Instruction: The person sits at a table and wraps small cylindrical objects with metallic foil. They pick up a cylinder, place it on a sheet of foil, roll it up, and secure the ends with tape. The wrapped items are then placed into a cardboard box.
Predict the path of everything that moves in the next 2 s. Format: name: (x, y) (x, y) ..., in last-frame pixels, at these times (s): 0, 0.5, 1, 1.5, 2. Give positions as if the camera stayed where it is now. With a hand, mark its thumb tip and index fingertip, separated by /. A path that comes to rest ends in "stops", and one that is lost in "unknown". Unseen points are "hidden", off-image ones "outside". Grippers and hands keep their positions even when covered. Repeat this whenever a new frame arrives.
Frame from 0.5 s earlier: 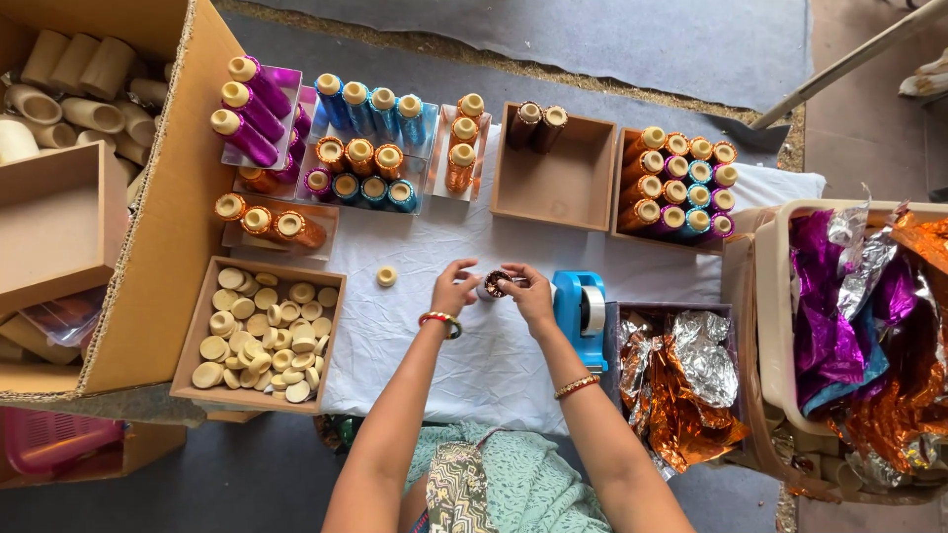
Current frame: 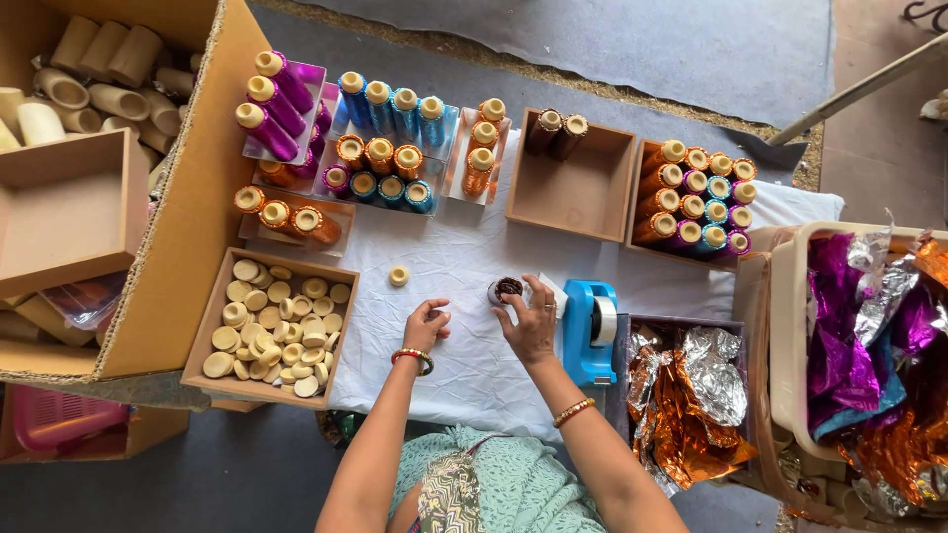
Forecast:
dark brown foil-wrapped cylinder: (505, 292) (500, 222) (489, 219) stops
small round wooden cap: (398, 275) (398, 275) (398, 275) (422, 300) hidden
left hand: (449, 314)/(447, 303) (446, 325)/(449, 315) (426, 299)/(430, 287) (426, 301)/(431, 288) (460, 311)/(471, 302)
right hand: (497, 308)/(505, 298) (493, 232)/(506, 210) (519, 248)/(528, 215) (543, 300)/(537, 279) (468, 328)/(456, 304)

